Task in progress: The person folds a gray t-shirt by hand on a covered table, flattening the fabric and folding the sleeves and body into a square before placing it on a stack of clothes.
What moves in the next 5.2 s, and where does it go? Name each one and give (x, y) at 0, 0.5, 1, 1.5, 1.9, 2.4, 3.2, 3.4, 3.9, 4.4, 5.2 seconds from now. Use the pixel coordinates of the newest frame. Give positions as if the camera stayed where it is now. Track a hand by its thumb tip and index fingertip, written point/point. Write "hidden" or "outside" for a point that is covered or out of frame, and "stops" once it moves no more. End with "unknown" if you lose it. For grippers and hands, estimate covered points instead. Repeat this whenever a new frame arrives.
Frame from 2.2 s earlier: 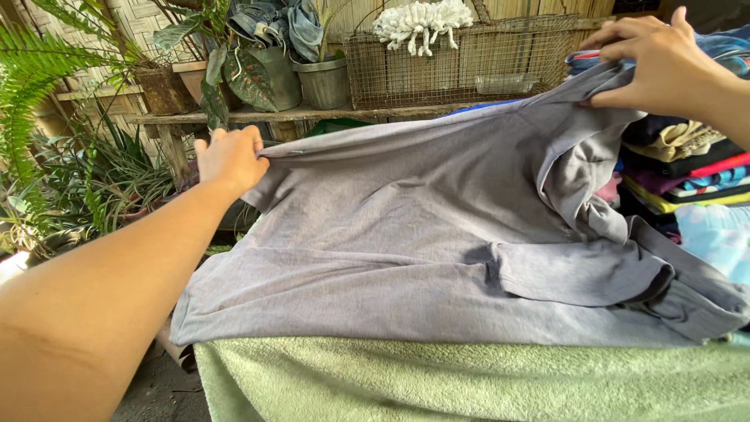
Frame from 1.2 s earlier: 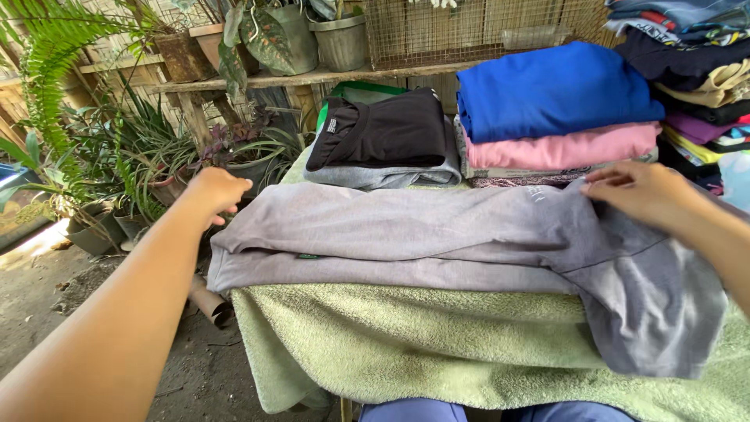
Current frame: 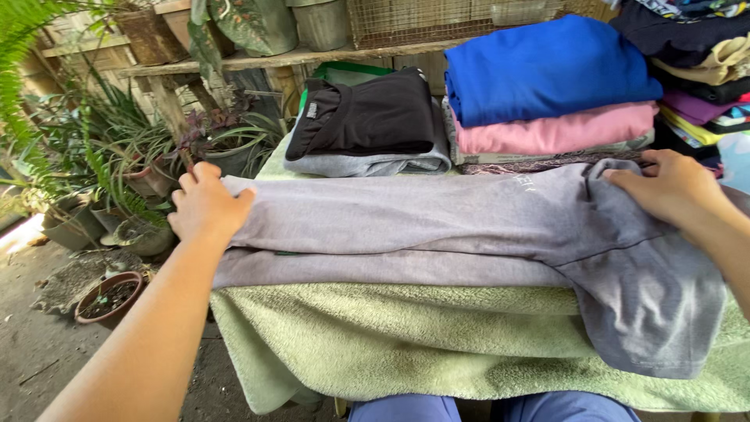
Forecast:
gray t-shirt: (463, 232) (453, 229) (403, 241) (432, 248) (440, 246) (441, 241) (441, 238) (437, 234) (438, 239) (438, 241) (428, 235)
left hand: (248, 196)/(210, 180) (247, 212)/(211, 189) (158, 193)/(128, 169) (378, 208)/(376, 200) (408, 213)/(396, 190) (415, 176)/(412, 177) (416, 165)/(411, 167) (413, 162)/(409, 165) (431, 175)/(432, 169) (559, 209)/(540, 175) (544, 169)/(539, 151)
right hand: (608, 177)/(649, 156) (599, 203)/(632, 177) (600, 220)/(599, 204) (620, 173)/(612, 179) (638, 155)/(636, 153) (616, 151)/(621, 136) (610, 160)/(614, 157) (621, 143)/(630, 160) (614, 180)/(621, 169) (618, 162)/(615, 158) (602, 137)/(608, 155)

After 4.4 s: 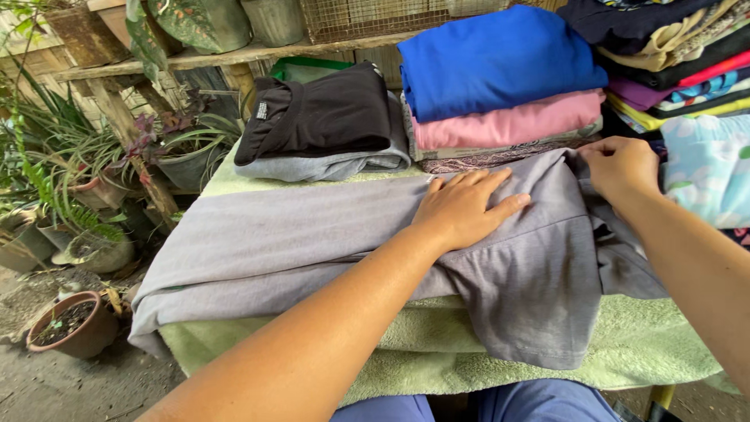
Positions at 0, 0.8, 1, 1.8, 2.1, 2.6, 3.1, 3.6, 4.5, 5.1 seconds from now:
gray t-shirt: (410, 240) (399, 235) (393, 231) (400, 239) (402, 243) (399, 244) (404, 246) (400, 246) (413, 244) (408, 248)
left hand: (525, 204)/(507, 169) (509, 164)/(505, 145) (467, 151)/(463, 154) (509, 195)/(504, 175) (489, 201)/(487, 182) (259, 219)/(256, 198) (466, 219)/(453, 188) (199, 240)/(188, 219) (212, 191)/(203, 192) (390, 246)/(380, 224)
right hand: (584, 152)/(581, 148) (567, 128)/(574, 145) (572, 121)/(581, 139) (563, 157)/(580, 145) (482, 178)/(476, 169) (515, 198)/(525, 169) (516, 202)/(525, 171) (475, 199)/(473, 170) (381, 255)/(383, 209) (396, 257)/(392, 207)

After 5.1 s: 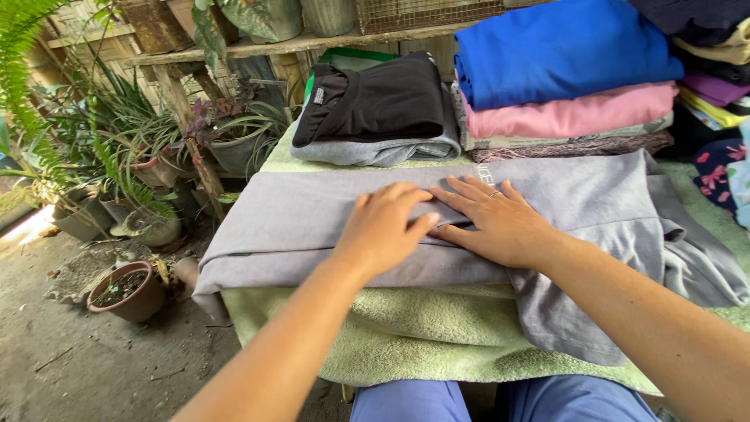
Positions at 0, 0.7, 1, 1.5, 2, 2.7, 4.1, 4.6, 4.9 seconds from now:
left hand: (434, 221)/(423, 200) (499, 226)/(511, 220) (503, 258)/(520, 252) (525, 209)/(513, 219) (524, 208)/(494, 190) (474, 183)/(466, 192) (488, 221)/(465, 232) (478, 233)/(458, 242) (479, 178)/(455, 185)
right hand: (439, 232)/(437, 185) (618, 289)/(633, 293) (634, 267)/(610, 275) (683, 146)/(670, 125) (604, 202)/(608, 191) (649, 191)/(651, 182) (620, 241)/(618, 210) (659, 222)/(647, 219) (634, 185)/(641, 178)

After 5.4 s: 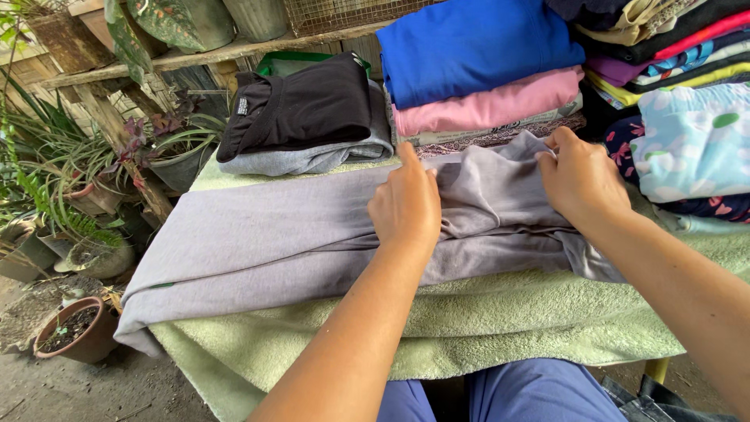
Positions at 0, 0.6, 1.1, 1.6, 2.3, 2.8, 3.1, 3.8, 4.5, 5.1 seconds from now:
gray t-shirt: (384, 230) (382, 230) (394, 230) (405, 236) (386, 236) (394, 233) (387, 233) (408, 233) (443, 225) (436, 227)
left hand: (427, 172)/(407, 160) (492, 197)/(490, 171) (476, 180)/(459, 150) (309, 225)/(307, 205) (145, 340)/(156, 350) (148, 301)/(173, 291) (27, 293)/(108, 243) (391, 238)/(354, 206) (341, 212)/(330, 190) (328, 202)/(322, 184)
right hand: (542, 157)/(553, 145) (495, 172)/(486, 158) (503, 147)/(499, 128) (355, 198)/(355, 172) (202, 345)/(185, 260) (202, 340)/(187, 257) (186, 319)/(188, 255) (334, 155)/(322, 177) (388, 187)/(384, 194) (365, 187)/(361, 167)

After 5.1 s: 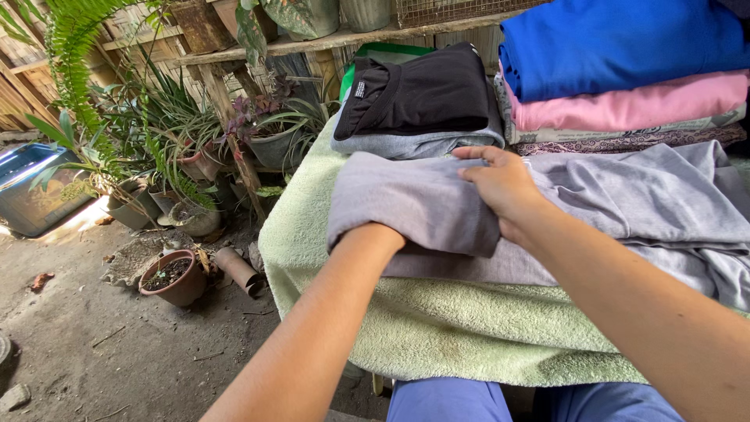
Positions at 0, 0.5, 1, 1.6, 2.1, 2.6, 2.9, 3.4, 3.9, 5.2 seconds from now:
gray t-shirt: (527, 218) (547, 220) (542, 222) (543, 217) (542, 219) (527, 221) (529, 225) (538, 221) (515, 210) (593, 218)
left hand: (420, 180)/(412, 164) (441, 205)/(434, 183) (441, 207)/(434, 185) (448, 206)/(440, 183) (415, 267)/(404, 265) (368, 134)/(374, 135) (375, 168)/(354, 162) (375, 194)/(337, 193) (338, 124)/(346, 134) (584, 167)/(561, 127)
right hand: (459, 170)/(455, 150) (490, 199)/(510, 150) (489, 170)/(495, 144) (437, 192)/(444, 156) (445, 209)/(443, 179) (504, 174)/(515, 156) (498, 165)/(513, 139) (457, 209)/(464, 171) (446, 180)/(447, 152) (657, 182)/(648, 167)

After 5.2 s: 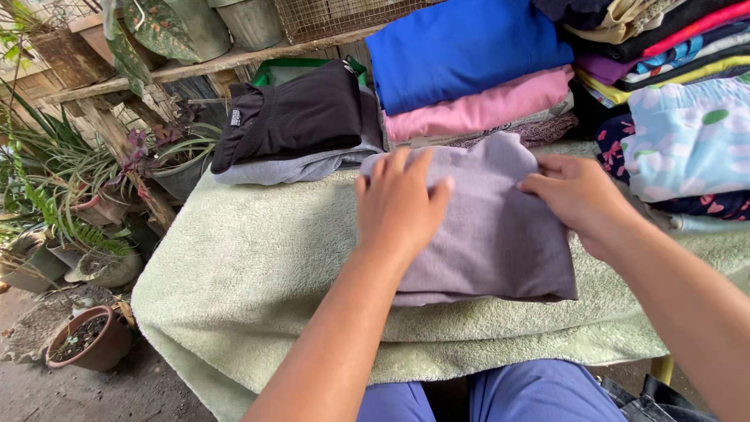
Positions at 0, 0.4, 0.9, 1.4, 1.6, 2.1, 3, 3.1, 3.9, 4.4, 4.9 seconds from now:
gray t-shirt: (475, 225) (463, 234) (421, 199) (394, 144) (420, 217) (433, 225) stops
left hand: (451, 183)/(431, 147) (399, 198)/(346, 183) (396, 140)/(398, 143) (423, 207)/(449, 184) (430, 274)/(436, 239) (374, 250)/(350, 222) (373, 169)/(366, 165) (407, 155)/(407, 158) (355, 176)/(325, 178) (334, 166)/(315, 170) (469, 161)/(446, 177)
right hand: (522, 184)/(515, 170) (496, 200)/(505, 153) (485, 148)/(456, 193) (461, 165)/(411, 133) (446, 186)/(444, 203) (466, 197)/(484, 189) (500, 123)/(497, 136) (493, 153)/(492, 164) (461, 147)/(482, 138) (476, 138)/(499, 132) (478, 151)/(481, 157)

